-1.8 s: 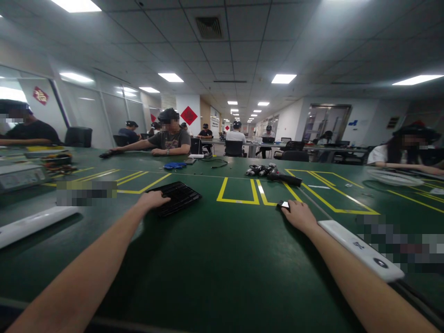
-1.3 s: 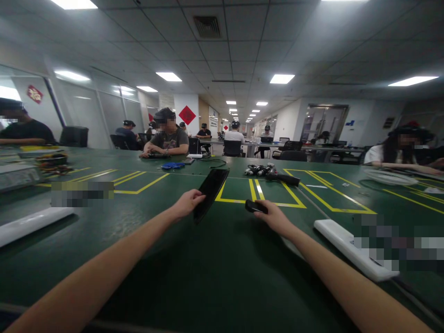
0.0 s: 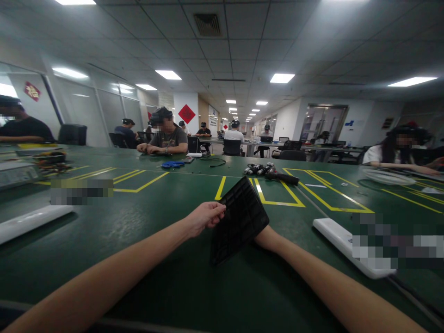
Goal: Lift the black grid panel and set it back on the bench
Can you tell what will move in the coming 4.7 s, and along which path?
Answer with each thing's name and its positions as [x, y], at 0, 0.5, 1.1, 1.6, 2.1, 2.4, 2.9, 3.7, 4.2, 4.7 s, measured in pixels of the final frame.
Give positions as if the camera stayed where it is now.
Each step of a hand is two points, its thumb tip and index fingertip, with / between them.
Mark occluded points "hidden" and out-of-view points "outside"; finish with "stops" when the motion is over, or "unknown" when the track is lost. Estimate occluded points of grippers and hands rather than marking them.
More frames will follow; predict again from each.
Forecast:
black plastic grid panel: [239, 219] [239, 220] [240, 220] [240, 220] [240, 220] [240, 220] [241, 219] [153, 197] stops
left hand: [228, 207]/[222, 213] [231, 211]/[226, 215] [231, 212]/[226, 215] [229, 213]/[227, 215] [227, 216]/[227, 215] [222, 211]/[221, 206] [232, 220]/[228, 211] [175, 188]/[171, 191] [202, 198]/[201, 203] [209, 206]/[207, 207]
right hand: [239, 222]/[229, 212] [239, 223]/[229, 213] [241, 223]/[230, 215] [242, 223]/[231, 214] [241, 224]/[230, 214] [240, 223]/[230, 213] [238, 222]/[230, 211] [278, 204]/[284, 194] [249, 219]/[246, 211] [284, 203]/[287, 201]

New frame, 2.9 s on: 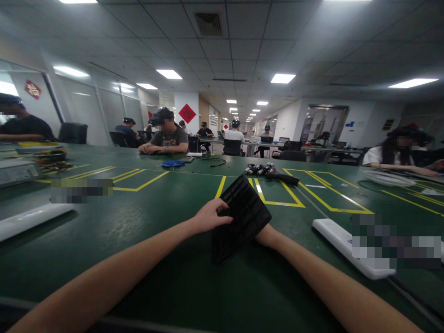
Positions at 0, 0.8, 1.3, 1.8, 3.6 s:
black plastic grid panel: [241, 217] [154, 196] [152, 194] [152, 194] [181, 186]
small black plastic part with white label: hidden [286, 205] [291, 207] [286, 204] [276, 198]
left hand: [232, 218]/[228, 210] [175, 186]/[171, 190] [202, 197]/[201, 202] [209, 205]/[207, 206] [183, 189]/[175, 195]
right hand: [238, 221]/[230, 210] [278, 204]/[284, 194] [249, 218]/[246, 210] [284, 203]/[287, 201] [273, 203]/[273, 196]

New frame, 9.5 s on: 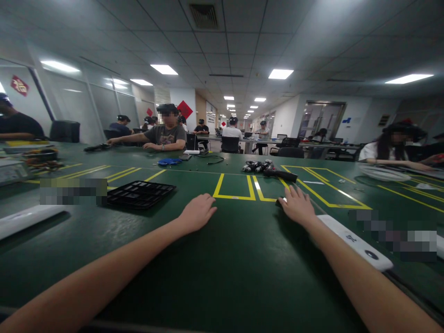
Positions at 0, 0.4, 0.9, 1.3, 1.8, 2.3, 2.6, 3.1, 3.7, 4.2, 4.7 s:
black plastic grid panel: [140, 193] [140, 193] [136, 196] [166, 201] [205, 208] [210, 208] [222, 194] [242, 211] [239, 213] stops
small black plastic part with white label: [282, 202] [282, 202] [285, 203] [284, 203] [250, 209] [248, 212] [249, 210] hidden hidden hidden hidden
left hand: [216, 210]/[216, 205] [203, 206]/[200, 208] [147, 182]/[140, 187] unknown
right hand: [279, 198]/[285, 189] [284, 202]/[288, 197] [285, 204]/[289, 202] [285, 206]/[289, 204] [251, 215]/[249, 205] [249, 217]/[247, 207] [249, 217]/[246, 206] [244, 220]/[235, 210] [241, 220]/[230, 206] [239, 221]/[229, 208] [241, 221]/[232, 210]

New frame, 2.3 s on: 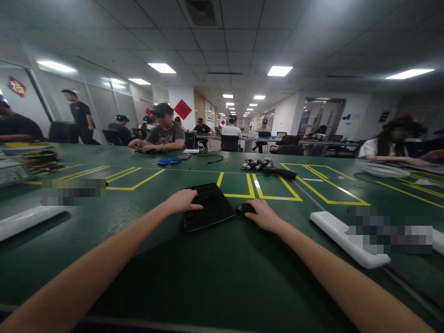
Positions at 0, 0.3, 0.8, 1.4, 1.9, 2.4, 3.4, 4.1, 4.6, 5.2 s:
black plastic grid panel: [207, 205] [220, 192] [239, 208] [236, 210] [235, 211] [238, 211] [238, 212] [182, 176] [139, 189] [146, 191]
small black plastic part with white label: [246, 209] [246, 207] hidden hidden hidden hidden hidden [262, 187] [272, 194] [280, 198]
left hand: [202, 207]/[197, 201] [213, 197]/[209, 198] [233, 211]/[229, 204] [219, 200]/[216, 209] [224, 208]/[221, 207] [224, 208]/[225, 212] [221, 201]/[219, 202] [182, 180]/[175, 184] [154, 184]/[157, 180] [206, 206]/[211, 200]
right hand: [246, 214]/[244, 205] [246, 214]/[244, 203] [241, 217]/[232, 207] [239, 217]/[228, 203] [236, 218]/[226, 206] [239, 218]/[229, 208] [237, 218]/[227, 207] [262, 192]/[262, 186] [270, 193]/[279, 188] [232, 220]/[229, 208]

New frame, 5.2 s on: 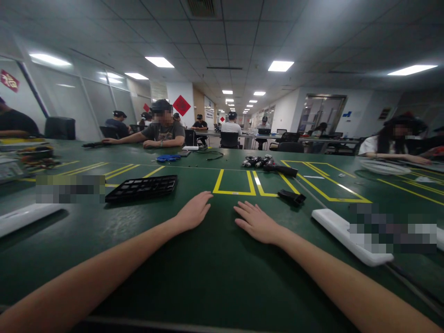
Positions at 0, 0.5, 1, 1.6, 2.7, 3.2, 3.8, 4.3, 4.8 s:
black plastic grid panel: [144, 188] [144, 188] [142, 187] [155, 189] [239, 212] stops
left hand: [209, 204]/[213, 197] [207, 205]/[202, 207] [154, 173]/[147, 177] [158, 190]/[142, 190] [230, 216]/[225, 208] [219, 203]/[213, 209] [216, 215]/[221, 216] [222, 208]/[217, 213] [215, 201]/[213, 202]
right hand: [237, 219]/[233, 206] [283, 197]/[288, 190] [283, 198]/[286, 192] [285, 198]/[286, 193] [235, 219]/[227, 208] [238, 220]/[227, 206] [235, 220]/[225, 206] stops

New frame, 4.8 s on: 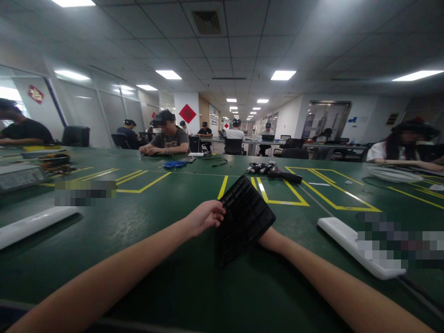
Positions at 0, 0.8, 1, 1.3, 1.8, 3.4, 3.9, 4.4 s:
black plastic grid panel: [246, 219] [196, 184] [150, 189] [142, 195] [144, 195] hidden hidden [240, 204]
small black plastic part with white label: hidden [271, 197] [288, 199] [285, 203] [295, 206] [289, 204] [287, 204] hidden
left hand: [224, 208]/[222, 209] [194, 188]/[185, 191] [158, 189]/[146, 196] [151, 191]/[141, 195] [196, 202]/[202, 200] unknown
right hand: [241, 224]/[230, 212] [272, 203]/[269, 193] [289, 202]/[290, 196] [286, 204]/[288, 198] [243, 224]/[245, 210] [291, 202]/[296, 206] [286, 207]/[291, 205] [251, 218]/[247, 205]

